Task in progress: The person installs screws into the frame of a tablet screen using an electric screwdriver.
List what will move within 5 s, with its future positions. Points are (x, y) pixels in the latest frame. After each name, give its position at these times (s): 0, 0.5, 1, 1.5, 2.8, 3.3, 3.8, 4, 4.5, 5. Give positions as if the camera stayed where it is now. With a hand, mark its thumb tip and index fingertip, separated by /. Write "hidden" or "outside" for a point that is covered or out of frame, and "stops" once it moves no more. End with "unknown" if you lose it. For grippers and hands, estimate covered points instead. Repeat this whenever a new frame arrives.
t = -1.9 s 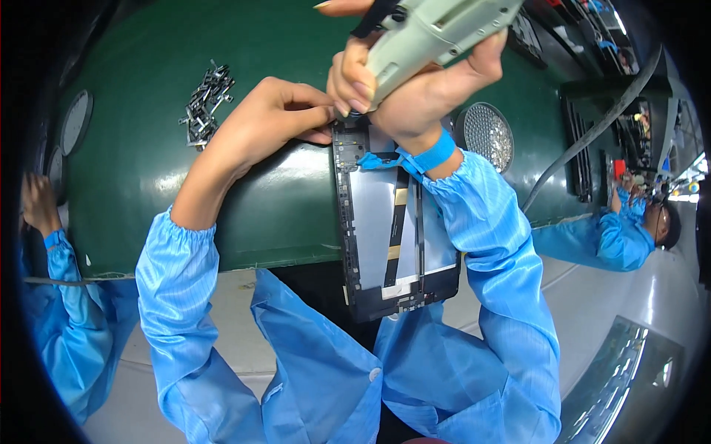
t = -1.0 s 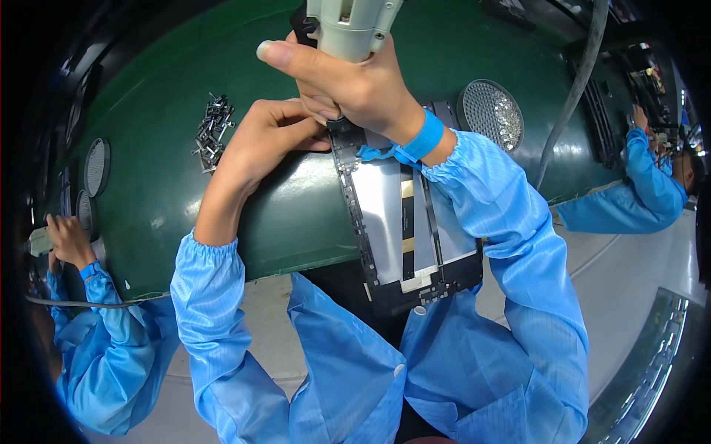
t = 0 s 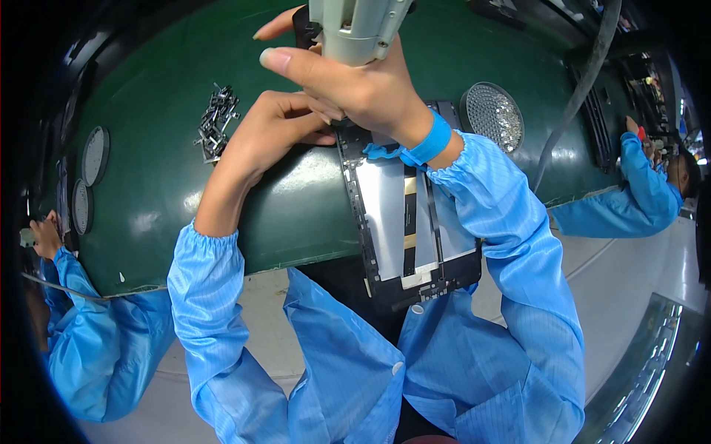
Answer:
pale green electric screwdriver: (358, 33) (353, 42) (353, 50) (358, 34) (588, 42) (560, 57) (548, 49) (546, 50) outside outside
black and silver tablet screen assembly: (411, 205) (423, 204) (423, 208) (424, 205) (326, 22) outside stops
left hand: (327, 114)/(339, 113) (330, 117)/(341, 116) (331, 120)/(341, 122) (332, 109)/(338, 115) (341, 52)/(319, 23) outside outside outside outside outside
right hand: (265, 69)/(269, 47) (273, 52)/(277, 45) (274, 55)/(291, 59) (277, 49)/(295, 54) (560, 23)/(550, 21) (538, 45)/(533, 48) (524, 43)/(522, 43) (520, 44)/(518, 44) outside outside

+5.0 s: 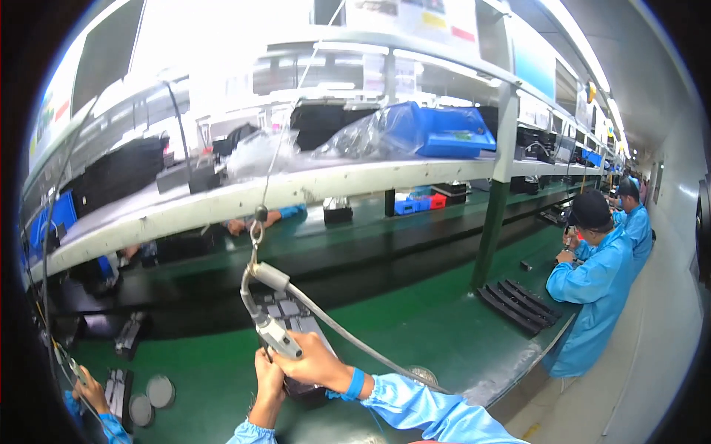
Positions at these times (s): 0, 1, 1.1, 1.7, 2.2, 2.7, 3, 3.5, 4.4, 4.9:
pale green electric screwdriver: (280, 340) (438, 318) (419, 323) (400, 343) (391, 358) stops
black and silver tablet screen assembly: (294, 333) (318, 424) stops
small metal bracket: hidden hidden hidden hidden hidden (217, 370) (211, 369) (216, 368) (285, 375) (285, 375)
left hand: (279, 346)/(283, 343) (276, 401)/(266, 399) (251, 388)/(242, 385) (236, 391)/(226, 390) (224, 382)/(216, 379) (218, 375)/(214, 369) (209, 373)/(208, 366) (214, 370)/(211, 366) (282, 376)/(280, 376) (280, 377)/(279, 374)
right hand: (274, 354)/(272, 345) (419, 320)/(417, 319) (397, 330)/(398, 328) (380, 350)/(375, 352) (368, 370)/(365, 370) (371, 369)/(367, 372) (372, 369)/(367, 372) (368, 370)/(361, 369) (365, 367)/(359, 364) (370, 364)/(359, 362)

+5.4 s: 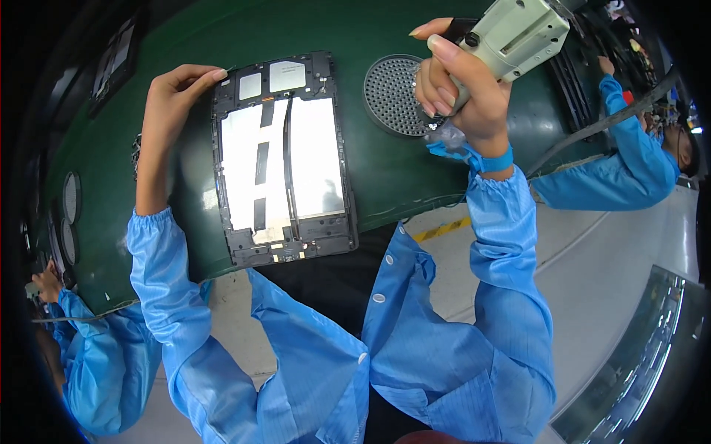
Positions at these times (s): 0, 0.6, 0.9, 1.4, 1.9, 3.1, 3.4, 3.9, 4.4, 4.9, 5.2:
pale green electric screwdriver: (503, 41) (496, 37) (505, 37) (417, 37) (402, 53) (391, 46) (387, 52) (395, 41) (348, 68) (375, 52) (378, 51)
black and silver tablet screen assembly: (283, 161) (284, 163) (315, 190) (394, 221) (390, 219) (385, 217) (382, 219) (379, 219) (377, 219) (386, 216) (385, 216)
small metal bracket: (230, 70) (233, 71) (244, 102) (335, 130) (334, 129) (324, 130) (323, 135) (320, 135) (318, 136) hidden hidden
left hand: (218, 73)/(218, 72) (222, 76)/(223, 76) (237, 108)/(238, 112) (326, 132)/(330, 125) (325, 130)/(329, 124) (315, 130)/(318, 122) (317, 130)/(320, 123) (314, 132)/(317, 123) (312, 132)/(311, 126) (313, 132)/(316, 124) (314, 131)/(315, 123)

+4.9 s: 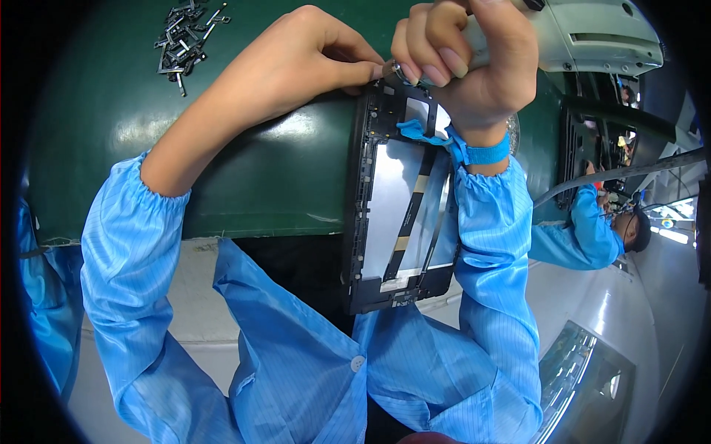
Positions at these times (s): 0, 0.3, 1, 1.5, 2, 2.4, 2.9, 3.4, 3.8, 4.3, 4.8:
pale green electric screwdriver: (555, 36) (559, 37) (558, 39) (580, 53) (565, 46) (553, 41) (558, 69) stops
small metal bracket: hidden hidden hidden (382, 80) (378, 80) (375, 81) (397, 82) (399, 86) stops
left hand: (368, 76)/(367, 72) (371, 75)/(367, 70) (371, 74)/(366, 69) (373, 73)/(368, 67) (368, 74)/(363, 73) (373, 72)/(368, 73) (380, 97)/(390, 71) (396, 102)/(387, 83) (395, 100)/(389, 82) (389, 96)/(392, 82) (380, 98)/(386, 82)
right hand: outside outside outside (544, 1)/outside unknown

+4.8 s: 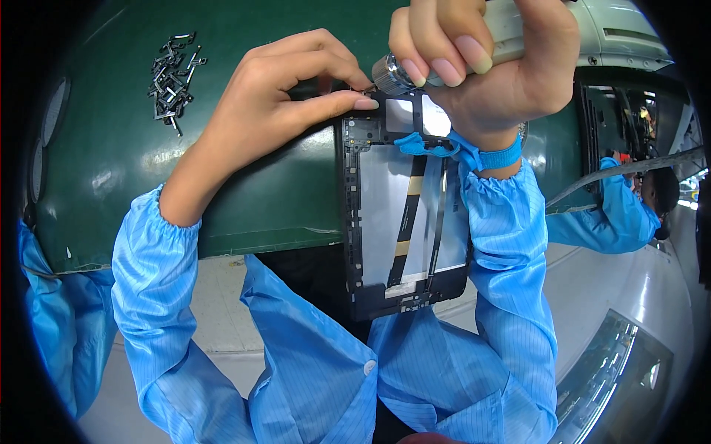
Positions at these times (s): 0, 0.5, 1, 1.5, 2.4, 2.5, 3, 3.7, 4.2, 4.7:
pale green electric screwdriver: (513, 31) (511, 30) outside outside outside outside outside (623, 110) (601, 129) (597, 123)
black and silver tablet screen assembly: (405, 205) (390, 203) (334, 222) (308, 228) (300, 241) (329, 235) (429, 295) (518, 52) outside outside
left hand: (356, 105)/(357, 87) (359, 104)/(362, 81) (346, 72)/(339, 68) (346, 79)/(339, 73) (355, 76)/(345, 73) (352, 75)/(344, 71) (359, 252)/(329, 186) (350, 100)/(359, 34) outside outside
right hand: outside outside outside outside outside outside outside (595, 79)/(574, 58) (565, 109)/(550, 99) (560, 104)/(541, 91)

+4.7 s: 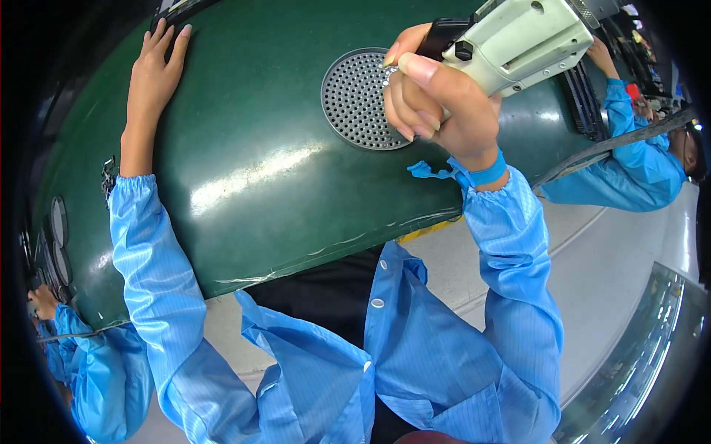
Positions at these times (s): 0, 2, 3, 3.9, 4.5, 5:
pale green electric screwdriver: (505, 53) outside outside outside outside outside
round perforated screw tray: (370, 99) (286, 132) (277, 143) (290, 157) (286, 150) (282, 147)
left hand: (191, 34)/(173, 24) (311, 164)/(237, 55) (305, 186)/(233, 63) (318, 203)/(250, 85) (311, 193)/(243, 77) (311, 202)/(254, 87)
right hand: (411, 59)/(381, 56) outside outside unknown

